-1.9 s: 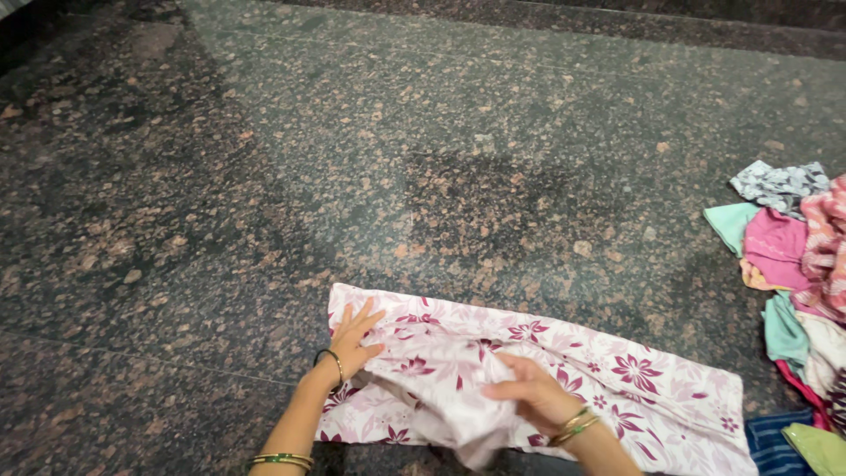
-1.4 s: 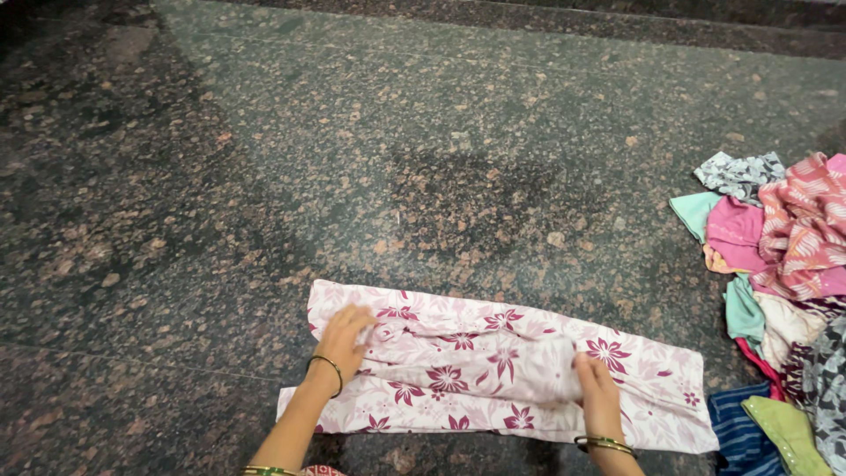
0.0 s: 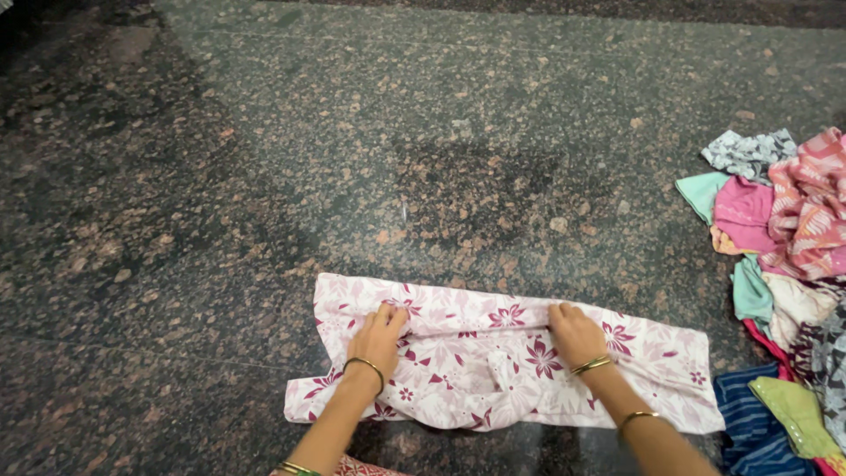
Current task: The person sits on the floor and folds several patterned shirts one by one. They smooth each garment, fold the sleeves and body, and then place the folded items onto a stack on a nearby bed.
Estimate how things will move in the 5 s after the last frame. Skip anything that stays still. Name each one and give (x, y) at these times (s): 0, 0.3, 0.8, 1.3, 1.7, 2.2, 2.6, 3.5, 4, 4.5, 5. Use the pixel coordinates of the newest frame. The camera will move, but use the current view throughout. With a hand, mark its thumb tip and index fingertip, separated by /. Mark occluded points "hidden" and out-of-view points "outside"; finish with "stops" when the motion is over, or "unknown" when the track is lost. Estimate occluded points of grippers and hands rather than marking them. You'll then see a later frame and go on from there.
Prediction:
white top with maroon flowers: (502, 357) (500, 358) (508, 360) (509, 354) (503, 357) (496, 362) (500, 359) (488, 361) (473, 364) (478, 367) (542, 376)
left hand: (386, 339)/(401, 315) (387, 357)/(404, 339) (356, 324)/(375, 328) (366, 340)/(369, 331) (363, 309)/(355, 300) (466, 378)/(462, 335) (490, 387)/(495, 349) (426, 358)/(418, 337) (413, 350)/(391, 348) (417, 352)/(418, 354) (754, 386)/(733, 370)
right hand: (558, 322)/(556, 313) (587, 361)/(578, 343) (496, 405)/(484, 388) (566, 333)/(566, 310) (587, 340)/(610, 323) (652, 364)/(707, 357) (660, 371)/(687, 369) (459, 365)/(454, 356) (522, 382)/(528, 346) (541, 378)/(549, 351) (606, 387)/(605, 366)

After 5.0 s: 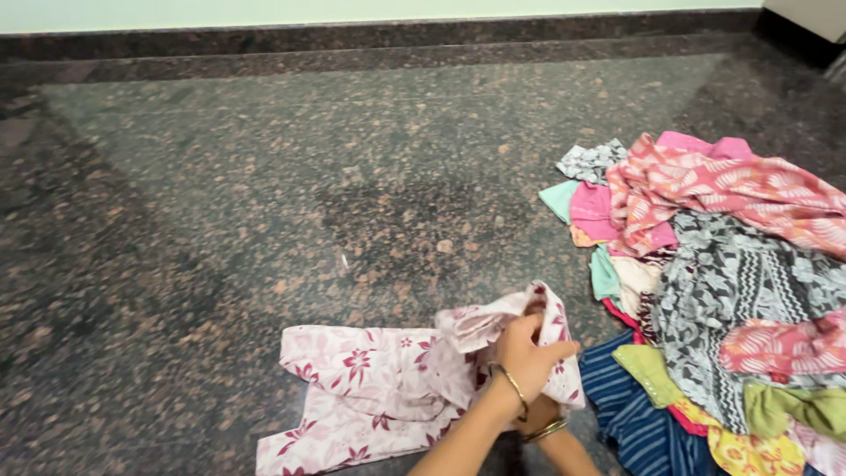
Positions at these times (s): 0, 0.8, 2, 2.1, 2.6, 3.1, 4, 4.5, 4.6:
white top with maroon flowers: (430, 386) (475, 388) (454, 382) (454, 381) (452, 378) (433, 381) (428, 386) (432, 384) (442, 388)
left hand: (572, 350)/(559, 341) (470, 360)/(433, 318) (510, 423)/(520, 380) (511, 422)/(521, 378) (507, 427)/(513, 385) (507, 429)/(514, 385) (442, 384)/(439, 367) (376, 382)/(376, 370) (397, 393)/(395, 369)
right hand: (498, 384)/(497, 364) (608, 353)/(576, 343) (609, 360)/(632, 356) (627, 340)/(644, 339) (653, 351)/(659, 360) (582, 352)/(587, 341) (565, 368)/(581, 365) (559, 360)/(577, 351) (561, 347)/(576, 339)

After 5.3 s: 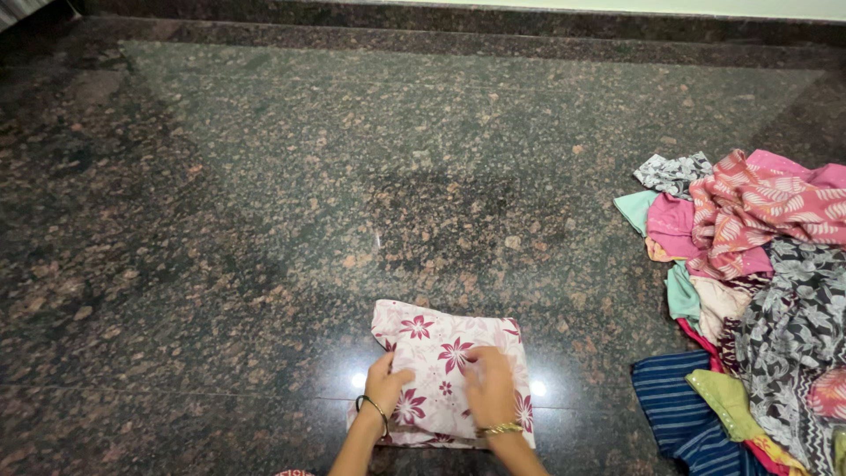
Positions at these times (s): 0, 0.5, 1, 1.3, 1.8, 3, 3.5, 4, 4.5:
white top with maroon flowers: (449, 377) (444, 378) (514, 300) (494, 363) (490, 371) (494, 373) (611, 423) hidden hidden
left hand: (411, 371)/(410, 355) (413, 384)/(400, 369) (416, 281)/(482, 282) (442, 351)/(438, 349) (429, 337)/(435, 331) (468, 388)/(463, 381) (536, 436)/(552, 423) unknown
right hand: (469, 367)/(472, 354) (489, 369)/(517, 350) (519, 366)/(490, 326) (497, 438)/(474, 398) (538, 341)/(548, 339) (525, 388)/(523, 382) outside/(643, 428) outside unknown

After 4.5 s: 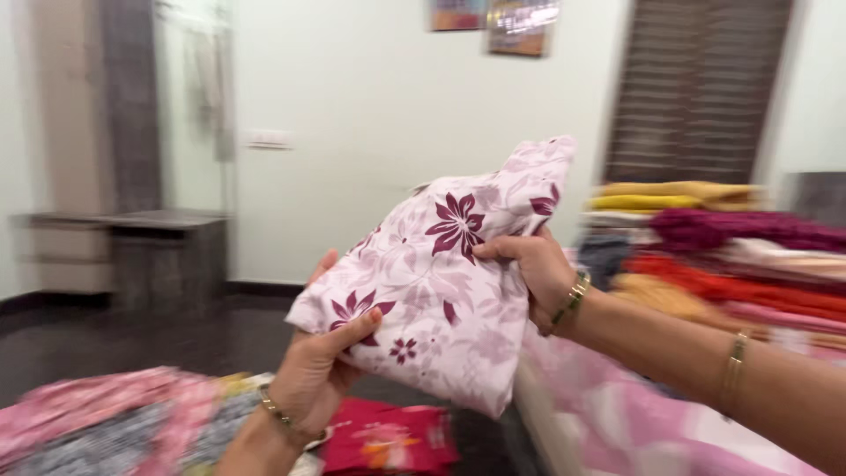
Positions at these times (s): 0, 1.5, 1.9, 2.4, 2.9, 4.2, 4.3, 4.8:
white top with maroon flowers: (436, 284) outside outside outside stops
left hand: (376, 312)/(338, 253) outside (718, 407)/(719, 382) outside unknown
right hand: (484, 249)/(478, 231) outside outside outside unknown

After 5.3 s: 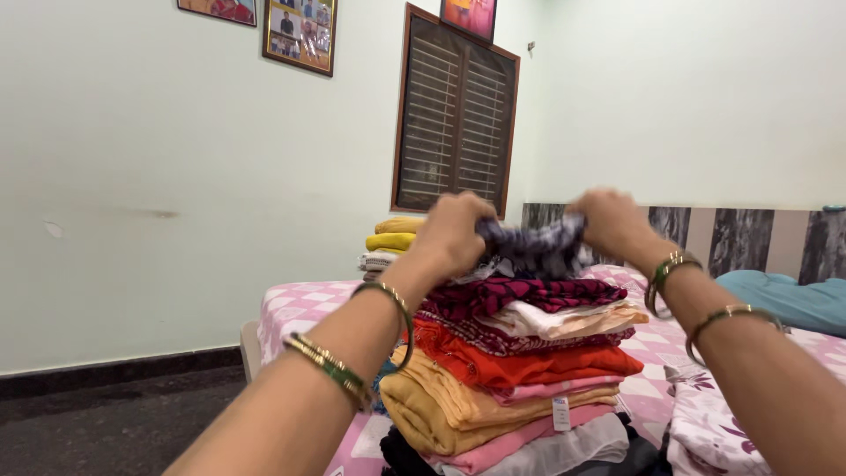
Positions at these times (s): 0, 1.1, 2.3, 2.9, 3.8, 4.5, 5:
navy floral garment: (531, 249) (524, 255) (521, 271) hidden hidden hidden hidden
left hand: (476, 227)/(497, 213) (513, 273)/(516, 265) (271, 243)/(294, 199) unknown
right hand: (579, 228)/(571, 230) (588, 257)/(577, 262) (373, 243)/(378, 240) unknown

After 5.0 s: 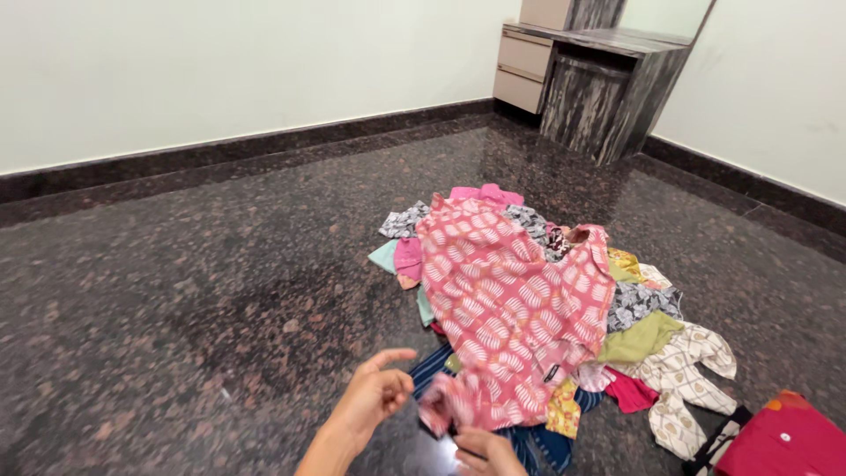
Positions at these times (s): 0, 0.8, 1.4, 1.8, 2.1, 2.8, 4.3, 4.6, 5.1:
pink leaf-print shirt: (502, 304) (474, 274) (416, 354) (391, 315) (353, 265) (432, 280) (289, 122) (272, 150) (219, 181)
left hand: (401, 379)/(412, 357) (392, 386)/(398, 358) (357, 394)/(370, 369) (218, 232)/(231, 221) (151, 208)/(183, 207) (368, 336)/(351, 270) outside outside unknown
right hand: (466, 439)/(462, 429) (431, 355)/(439, 344) (510, 353)/(497, 343) (507, 288)/(504, 266) (442, 45)/(415, 60) (415, 76)/(393, 117) outside outside outside

